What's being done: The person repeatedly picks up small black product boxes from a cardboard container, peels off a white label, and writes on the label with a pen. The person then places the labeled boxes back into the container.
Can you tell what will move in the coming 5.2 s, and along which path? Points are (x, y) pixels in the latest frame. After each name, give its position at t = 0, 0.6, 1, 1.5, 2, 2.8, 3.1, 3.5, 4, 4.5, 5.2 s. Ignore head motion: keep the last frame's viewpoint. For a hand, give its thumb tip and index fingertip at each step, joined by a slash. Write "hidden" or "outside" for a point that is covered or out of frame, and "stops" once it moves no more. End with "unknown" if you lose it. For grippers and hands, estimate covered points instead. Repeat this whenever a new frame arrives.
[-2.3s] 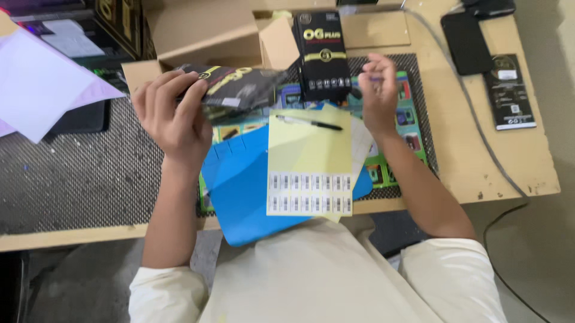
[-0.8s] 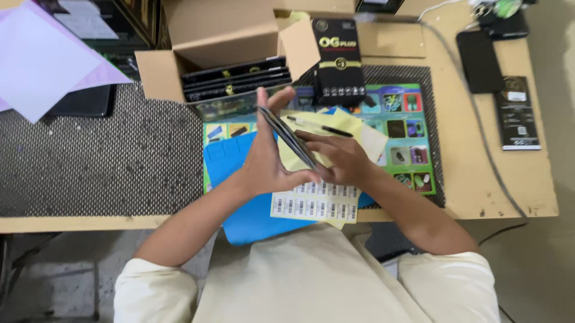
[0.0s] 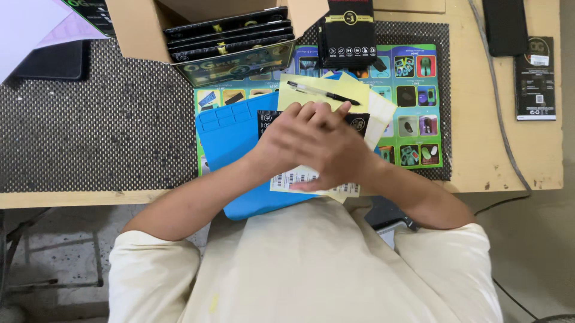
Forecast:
black OG Plus cardboard sleeve: (313, 128) (317, 119) (303, 86) (308, 89) (314, 87) (321, 103) stops
phone display panel with orange flex cable: hidden hidden hidden hidden (384, 47) (351, 92) (312, 45) (335, 44) (345, 42) (340, 49) (355, 41)
left hand: (333, 133)/(353, 107) (324, 127)/(349, 100) (324, 102)/(317, 60) (314, 104)/(327, 72) (326, 109)/(308, 63) (322, 116)/(327, 113) (301, 91)/(306, 74) (327, 125)/(328, 88) (319, 110)/(336, 118) (323, 119)/(329, 119) (319, 106)/(330, 110)
right hand: (285, 187)/(277, 145) (364, 121)/(345, 68) (358, 83)/(358, 83) (345, 95)/(349, 86) (439, 34)/(431, 53) (385, 74)/(379, 53) (338, 105)/(333, 87) (346, 104)/(344, 87) (353, 99)/(350, 83) (348, 104)/(347, 94) (351, 97)/(355, 88)

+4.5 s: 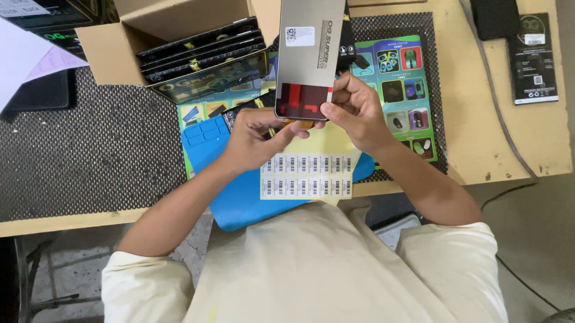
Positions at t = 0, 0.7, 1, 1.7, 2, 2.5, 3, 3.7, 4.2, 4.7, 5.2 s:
phone display panel with orange flex cable: (308, 52) (322, 42) (363, 20) (362, 12) (337, 27) (320, 36) (303, 66) (271, 134) (263, 90) (283, 62) (311, 64)
clear printed protective film: hidden hidden hidden hidden hidden hidden hidden (271, 134) (263, 90) (283, 62) (311, 64)
left hand: (298, 125)/(305, 125) (293, 112)/(306, 115) (296, 122)/(306, 108) (310, 164)/(318, 154) (301, 167)/(306, 157) (302, 158)/(303, 149) (295, 137)/(315, 146) (278, 160)/(274, 138) (192, 85)/(204, 98) (220, 77)/(230, 91) (285, 114)/(277, 74)
right hand: (324, 107)/(324, 96) (327, 100)/(331, 89) (360, 72)/(369, 66) (365, 61)/(371, 56) (346, 76)/(352, 69) (334, 94)/(337, 83) (328, 115)/(323, 105) (316, 134)/(315, 142) (304, 112)/(308, 100) (341, 73)/(344, 67) (375, 46)/(373, 51)

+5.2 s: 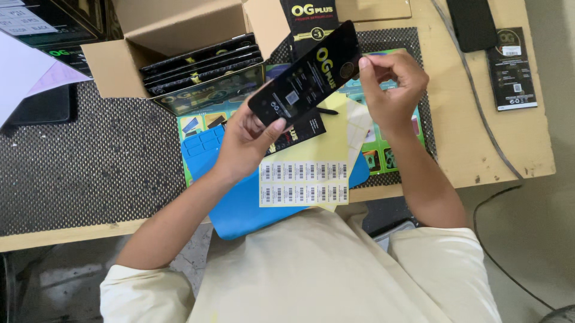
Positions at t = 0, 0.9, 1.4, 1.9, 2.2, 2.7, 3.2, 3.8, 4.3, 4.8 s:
phone display panel with orange flex cable: (305, 76) (283, 53) (301, 63) (293, 58) (294, 57) (315, 114) (318, 118) (313, 98) (296, 86) (294, 81)
clear printed protective film: (305, 76) (305, 125) (312, 129) (304, 124) (316, 113) (317, 103) (319, 107) (319, 94) (296, 86) (294, 81)
left hand: (282, 123)/(274, 85) (269, 117)/(262, 104) (270, 129)/(260, 100) (274, 123)/(259, 81) (277, 119)/(258, 71) (285, 130)/(295, 115) (270, 110)/(280, 126) (264, 107)/(285, 112) (249, 108)/(271, 99) (258, 109)/(275, 89)
right hand: (365, 58)/(363, 63) (372, 123)/(372, 125) (383, 114)/(383, 113) (370, 107)/(371, 107) (386, 91)/(388, 91) (373, 69)/(369, 74) (381, 74)/(378, 83) (380, 73)/(378, 79) (386, 51)/(384, 55) (292, 134)/(277, 118)

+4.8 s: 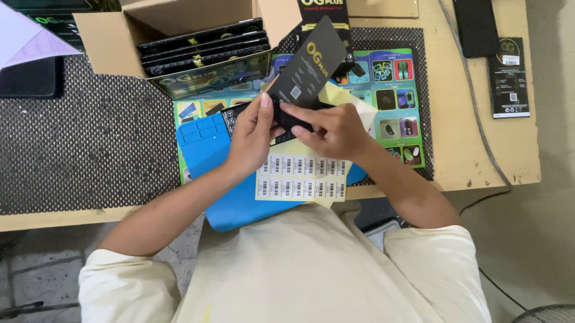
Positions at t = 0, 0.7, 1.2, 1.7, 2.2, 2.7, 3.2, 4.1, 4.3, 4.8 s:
phone display panel with orange flex cable: (304, 70) (308, 83) (310, 84) (297, 68) (299, 69) (307, 77) (299, 67) (314, 69) (299, 80) (306, 74)
clear printed protective film: (304, 70) (308, 83) (310, 84) (297, 68) (299, 69) (307, 77) (299, 67) (314, 69) (299, 80) (306, 74)
left hand: (264, 97)/(283, 77) (267, 100)/(285, 97) (254, 95)/(275, 84) (293, 117)/(282, 95) (295, 120)/(284, 102) (293, 119)/(297, 85) (292, 112)/(293, 81) (292, 119)/(306, 105) (284, 115)/(294, 116) (286, 112)/(298, 92)
right hand: (298, 126)/(283, 108) (359, 60)/(336, 45) (359, 67)/(354, 46) (304, 124)/(303, 90) (314, 96)/(309, 99) (304, 100)/(303, 90) (315, 98)/(305, 95) (319, 107)/(316, 97) (312, 111)/(307, 103) (317, 110)/(311, 99)

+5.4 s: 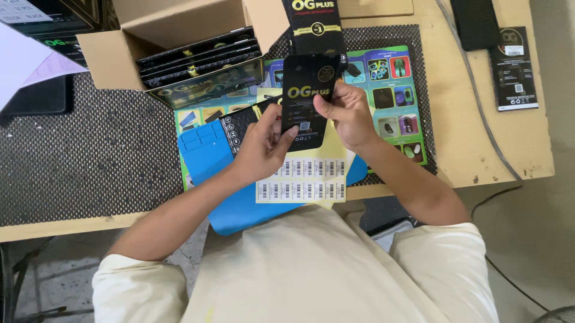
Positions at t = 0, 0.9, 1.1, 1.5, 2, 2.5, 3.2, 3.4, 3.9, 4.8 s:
phone display panel with orange flex cable: (307, 101) (299, 93) (297, 93) (305, 100) (291, 142) (292, 150) (299, 158) (295, 158) (297, 94) (286, 76)
clear printed protective film: (307, 101) (299, 93) (297, 93) (305, 100) (291, 142) (292, 150) (299, 158) (295, 158) (297, 94) hidden
left hand: (291, 129)/(294, 121) (288, 124)/(290, 114) (285, 124)/(289, 112) (291, 129)/(295, 119) (288, 120)/(285, 114) (270, 111)/(267, 141) (287, 126)/(292, 133) (286, 128)/(294, 128) (314, 152)/(293, 97) (280, 123)/(280, 86)
right hand: (317, 98)/(314, 93) (318, 97)/(310, 97) (320, 90)/(307, 99) (323, 85)/(309, 81) (298, 125)/(293, 123) (304, 131)/(295, 129) (309, 110)/(319, 135) (310, 106)/(305, 133) (343, 81)/(329, 71) (304, 121)/(300, 108)

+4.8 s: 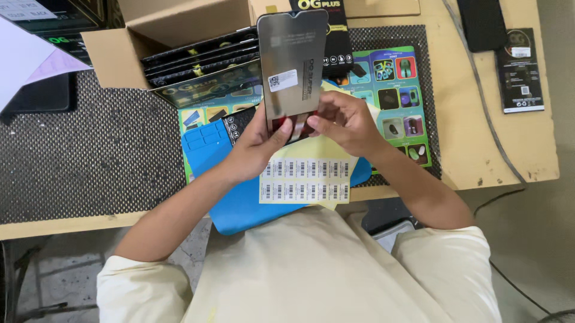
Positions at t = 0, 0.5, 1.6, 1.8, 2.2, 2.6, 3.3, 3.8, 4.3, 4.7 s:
phone display panel with orange flex cable: (292, 76) (308, 67) (303, 72) (305, 71) (340, 58) (362, 55) (336, 72) (282, 93) (263, 88) (267, 90)
left hand: (286, 123)/(286, 86) (307, 136)/(311, 138) (303, 139)/(303, 129) (304, 135)/(305, 124) (299, 133)/(308, 124) (313, 154)/(315, 130) (311, 185)/(312, 158) (273, 112)/(280, 101) (252, 107)/(259, 91) (256, 109)/(265, 92)
right hand: (310, 122)/(306, 108) (324, 109)/(318, 94) (318, 113)/(312, 91) (316, 114)/(314, 90) (351, 87)/(355, 62) (384, 61)/(381, 45) (359, 76)/(355, 59) (304, 136)/(301, 112) (273, 166)/(270, 163) (269, 166)/(266, 149)

